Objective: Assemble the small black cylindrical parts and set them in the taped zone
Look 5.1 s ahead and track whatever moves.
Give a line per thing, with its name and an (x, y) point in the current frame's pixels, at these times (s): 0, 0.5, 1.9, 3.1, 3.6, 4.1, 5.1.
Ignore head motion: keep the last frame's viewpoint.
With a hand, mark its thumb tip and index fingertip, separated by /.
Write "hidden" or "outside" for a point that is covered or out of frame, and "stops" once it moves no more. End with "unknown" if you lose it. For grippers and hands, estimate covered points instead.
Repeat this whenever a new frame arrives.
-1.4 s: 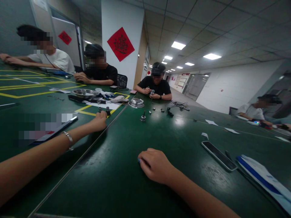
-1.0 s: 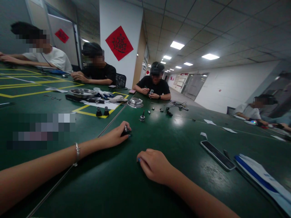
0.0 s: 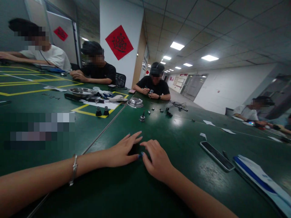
left hand: (137, 157)/(144, 138) (140, 160)/(144, 142) (139, 158)/(144, 146) (140, 159)/(144, 147) (141, 158)/(145, 149) (143, 159)/(148, 138) (143, 161)/(149, 141)
right hand: (144, 154)/(140, 146) (145, 158)/(138, 144) (143, 152)/(138, 145) (145, 151)/(143, 149) (143, 152)/(144, 151) (143, 152)/(144, 153) (144, 155)/(144, 155)

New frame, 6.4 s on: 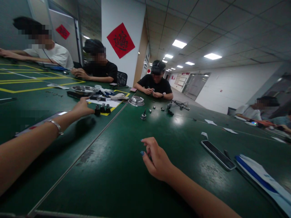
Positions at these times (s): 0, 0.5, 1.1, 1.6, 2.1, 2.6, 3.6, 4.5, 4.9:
black cylindrical part with metal tip: (103, 108) (103, 108) hidden hidden hidden hidden (123, 116) (161, 142) (156, 140)
right hand: (144, 155)/(141, 142) (143, 155)/(139, 144) (143, 159)/(136, 150) (144, 162)/(137, 153) (143, 163)/(136, 156) (143, 165)/(136, 159) (142, 166)/(135, 161) (151, 146)/(148, 143) (155, 142)/(150, 137)

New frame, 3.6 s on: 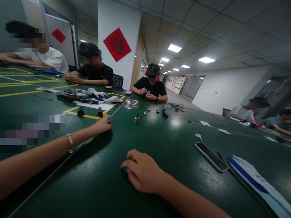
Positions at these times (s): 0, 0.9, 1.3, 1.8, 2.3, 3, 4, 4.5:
black cylindrical part with metal tip: (109, 121) (140, 149) (135, 147) (133, 147) (134, 148) (133, 150) (117, 152) (95, 115)
left hand: (113, 127)/(113, 122) (137, 159)/(143, 135) (139, 153)/(144, 137) (140, 154)/(142, 145) (140, 154)/(142, 147) (138, 157)/(143, 148) (115, 160)/(122, 161) (91, 116)/(93, 110)
right hand: (129, 173)/(121, 167) (140, 151)/(137, 148) (143, 147)/(139, 141) (141, 148)/(135, 143) (141, 149)/(136, 142) (140, 150)/(137, 146) (151, 140)/(147, 136) (143, 148)/(140, 141)

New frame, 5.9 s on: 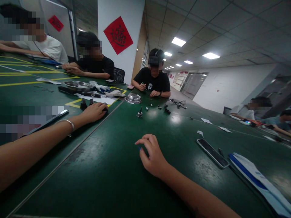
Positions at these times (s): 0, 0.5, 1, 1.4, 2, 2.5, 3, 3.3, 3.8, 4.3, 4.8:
black cylindrical part with metal tip: (105, 111) (103, 107) (102, 111) (103, 110) (105, 112) (129, 129) (138, 144) (137, 151) (137, 149) (137, 148) (136, 146)
left hand: (106, 112)/(107, 109) (105, 109)/(105, 104) (105, 113)/(106, 107) (104, 112)/(106, 107) (109, 113)/(106, 108) (131, 133)/(130, 119) (138, 150)/(144, 132) (138, 161)/(144, 130) (140, 132)/(140, 128) (139, 133)/(142, 131) (134, 150)/(145, 141)
right hand: (143, 150)/(135, 145) (140, 156)/(130, 152) (140, 157)/(130, 154) (140, 157)/(131, 154) (137, 159)/(130, 156) (138, 157)/(131, 149) (142, 153)/(135, 143) (139, 155)/(132, 145) (134, 162)/(127, 151) (136, 160)/(129, 159) (142, 149)/(137, 141)

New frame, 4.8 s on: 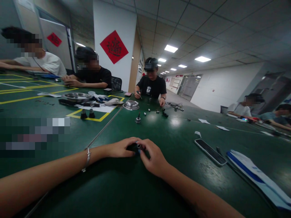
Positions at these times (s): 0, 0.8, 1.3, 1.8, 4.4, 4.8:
black cylindrical part with metal tip: (135, 148) (136, 149) (136, 149) (140, 149) (143, 148) (142, 148)
left hand: (134, 154)/(144, 144) (140, 156)/(145, 148) (139, 155)/(141, 150) (140, 156)/(142, 153) (142, 154)/(144, 154) (141, 155)/(144, 151)
right hand: (141, 152)/(136, 145) (143, 151)/(138, 143) (142, 151)/(136, 147) (143, 152)/(139, 141) (146, 154)/(144, 141) (146, 155)/(140, 146)

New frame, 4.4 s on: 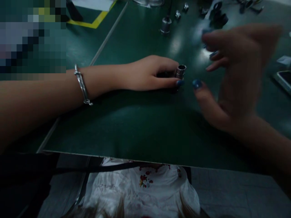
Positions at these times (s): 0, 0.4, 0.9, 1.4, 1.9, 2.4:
black cylindrical part with metal tip: (180, 74) (178, 72) (176, 75) (177, 93) (178, 90) (176, 88)
left hand: (178, 85)/(178, 85) (177, 85)/(182, 79) (177, 87)/(180, 84) (175, 103)/(182, 97) (176, 103)/(183, 97) (177, 102)/(180, 95)
right hand: (195, 83)/(197, 50) (194, 87)/(185, 62) (187, 93)/(171, 70) (185, 95)/(174, 88) (184, 95)/(173, 79) (185, 94)/(170, 83)

